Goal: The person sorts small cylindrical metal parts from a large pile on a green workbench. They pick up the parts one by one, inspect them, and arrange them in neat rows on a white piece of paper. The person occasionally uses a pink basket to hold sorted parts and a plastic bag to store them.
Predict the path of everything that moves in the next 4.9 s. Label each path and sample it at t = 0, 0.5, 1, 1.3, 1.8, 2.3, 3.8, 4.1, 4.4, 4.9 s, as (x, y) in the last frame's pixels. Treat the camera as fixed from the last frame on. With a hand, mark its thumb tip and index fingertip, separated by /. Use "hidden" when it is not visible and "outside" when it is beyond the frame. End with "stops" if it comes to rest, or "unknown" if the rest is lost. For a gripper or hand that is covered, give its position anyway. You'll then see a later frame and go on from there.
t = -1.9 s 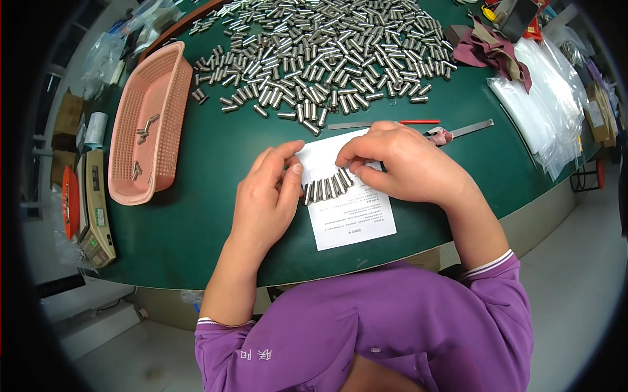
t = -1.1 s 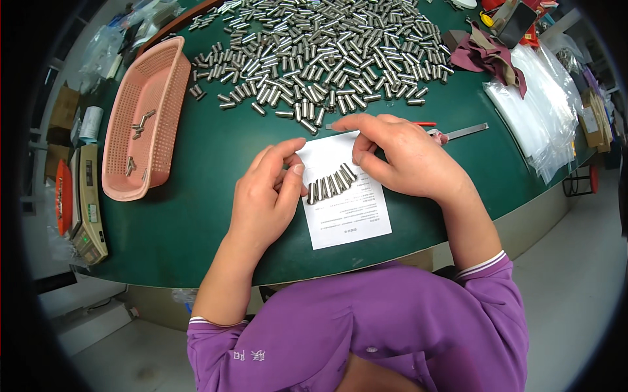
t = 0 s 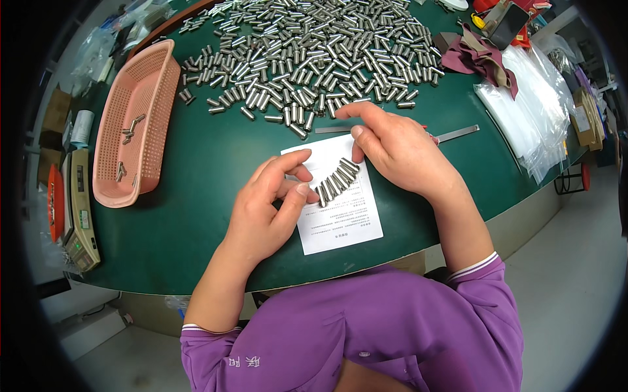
left hand: (302, 188)/(306, 155) (305, 197)/(309, 146) (302, 199)/(308, 140) (297, 201)/(309, 141) (294, 205)/(318, 157) (304, 205)/(337, 180) (318, 212)/(330, 180) (320, 212)/(331, 180) (318, 210)/(331, 180) (319, 207)/(330, 175)
right hand: (358, 131)/(347, 119) (363, 131)/(351, 112) (362, 134)/(347, 118) (360, 136)/(344, 123) (357, 141)/(338, 127) (353, 139)/(338, 125) (376, 193)/(354, 179) (373, 195)/(360, 186) (408, 187)/(408, 184) (374, 194)/(353, 176)

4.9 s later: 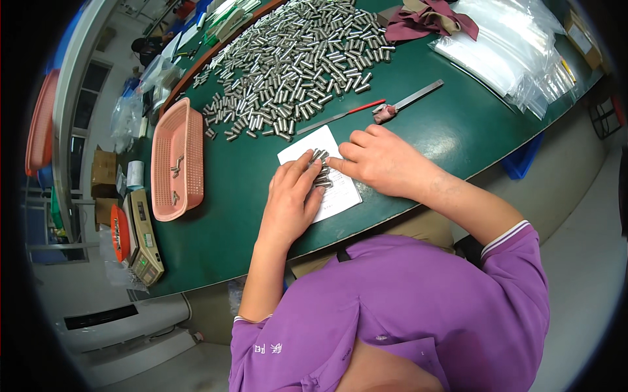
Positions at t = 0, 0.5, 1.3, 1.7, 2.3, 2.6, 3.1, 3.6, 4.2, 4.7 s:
flat metal file with cloth-wrapped handle: (406, 101) (406, 101) (406, 101) (406, 101) (407, 101) (392, 84) (297, 110) (313, 114) (318, 125) (351, 120)
right hand: (355, 169)/(335, 160) (352, 150)/(354, 143) (354, 128)/(357, 129) (345, 156)/(341, 151) (388, 121)/(380, 111) (385, 92)/(382, 79) (285, 119)/(289, 105) (285, 118)/(285, 118) (312, 78)/(325, 138) (300, 94)/(319, 144)

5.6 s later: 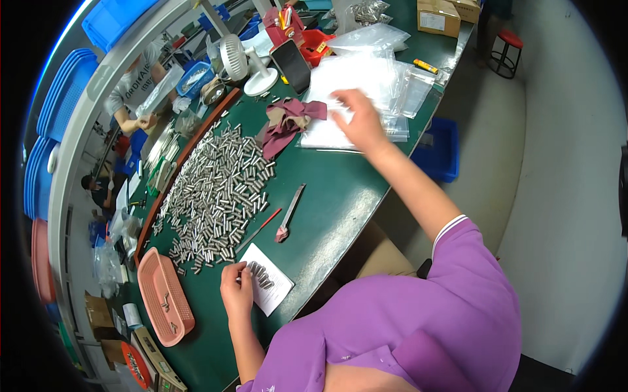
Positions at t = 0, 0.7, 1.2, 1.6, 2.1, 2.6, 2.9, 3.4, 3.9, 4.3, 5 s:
flat metal file with cloth-wrapped handle: (290, 213) (290, 213) (290, 213) (290, 213) (290, 213) (290, 213) (290, 213) (290, 213) (278, 214) (228, 236) hidden
clear plastic zip bag: (368, 88) (363, 87) (356, 75) outside (194, 112) (189, 120) (178, 128) hidden hidden hidden hidden
left hand: (245, 271)/(244, 266) (235, 291)/(235, 287) (237, 290)/(237, 285) (241, 291)/(240, 286) (239, 292)/(238, 288) (244, 292)/(242, 288) (244, 293)/(242, 288) (242, 292)/(240, 288) (251, 283)/(249, 276) (256, 271)/(255, 268) (259, 272)/(256, 271)
right hand: (331, 118)/(336, 104) (369, 100)/(368, 84) (371, 57)/(373, 57) outside (214, 74)/(219, 72) (213, 84)/(217, 81) (200, 90)/(205, 85) (242, 176)/(231, 173) (272, 224)/(265, 217) (223, 238)/(218, 238) (218, 229)/(239, 252)

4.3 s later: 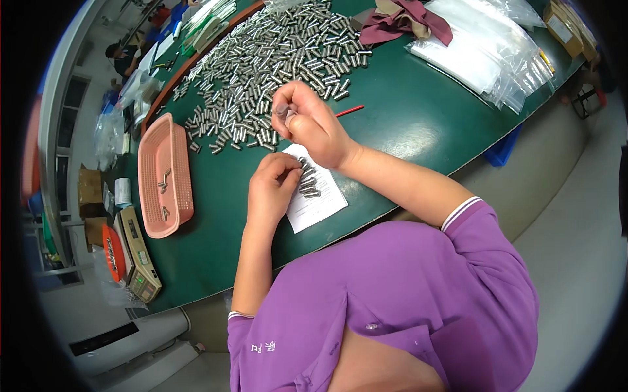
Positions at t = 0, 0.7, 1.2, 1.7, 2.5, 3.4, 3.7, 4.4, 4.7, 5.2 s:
flat metal file with cloth-wrapped handle: (287, 116) hidden hidden hidden hidden hidden hidden hidden hidden (375, 129)
left hand: (297, 171)/(296, 167) (300, 173)/(296, 171) (301, 174)/(296, 170) (303, 172)/(298, 168) (304, 184)/(302, 181) (308, 187)/(304, 184) (306, 188)/(302, 184) (314, 195)/(307, 195) (316, 195)/(302, 183) (317, 195)/(290, 143)
right hand: (282, 117)/(274, 115) (287, 101)/(301, 143) (281, 106)/(296, 144) (297, 98)/(304, 142) (292, 108)/(298, 149) (297, 115)/(308, 159) (284, 133)/(299, 166) (300, 122)/(309, 163) (294, 135)/(306, 161) (332, 157)/(320, 144)

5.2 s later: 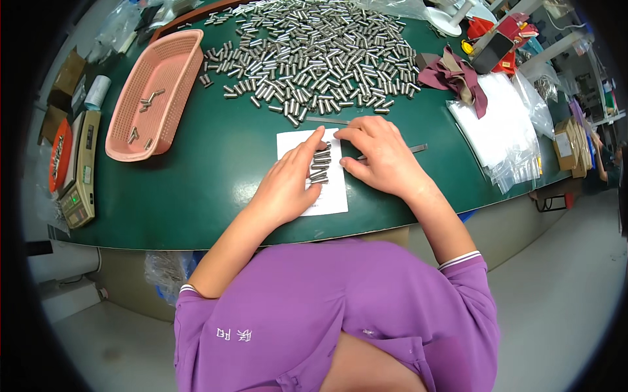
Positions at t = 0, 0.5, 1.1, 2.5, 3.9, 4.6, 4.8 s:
row of small metal cylinders: (320, 164) (324, 181) (317, 185) (314, 184) (316, 179) (321, 182) (319, 183)
small bunch of clear plastic zip bags: hidden hidden hidden (518, 133) (534, 124) outside outside
left hand: (315, 189)/(318, 127) (302, 197)/(307, 145) (305, 201)/(307, 163) (314, 204)/(322, 174) (313, 204)/(322, 174) (319, 207)/(328, 170) (320, 208)/(326, 171)
right hand: (349, 159)/(346, 143) (343, 186)/(337, 165) (333, 191)/(327, 172) (515, 162)/(517, 152) (544, 123)/(536, 118) outside outside

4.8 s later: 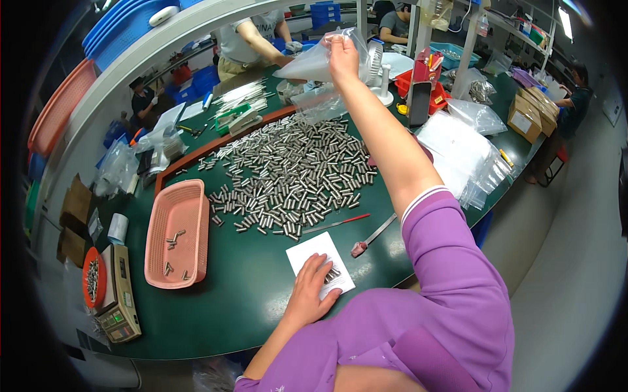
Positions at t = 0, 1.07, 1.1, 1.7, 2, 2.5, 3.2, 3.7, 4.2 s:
small bunch of clear plastic zip bags: (322, 59) (307, 45) (307, 45) hidden hidden hidden hidden hidden hidden
left hand: (337, 292)/(331, 264) (333, 285)/(325, 257) (333, 284)/(324, 255) (326, 285)/(315, 255) (305, 294)/(289, 262) (317, 293)/(303, 258) (330, 288)/(318, 253) (333, 284)/(318, 248) (325, 291)/(310, 253)
right hand: (335, 35)/(326, 38) (333, 244)/(327, 238) (337, 244)/(331, 238) (362, 245)/(358, 237) (357, 269)/(354, 261) (341, 276)/(337, 264) (348, 272)/(340, 259) (347, 274)/(336, 263) (348, 277)/(333, 261)

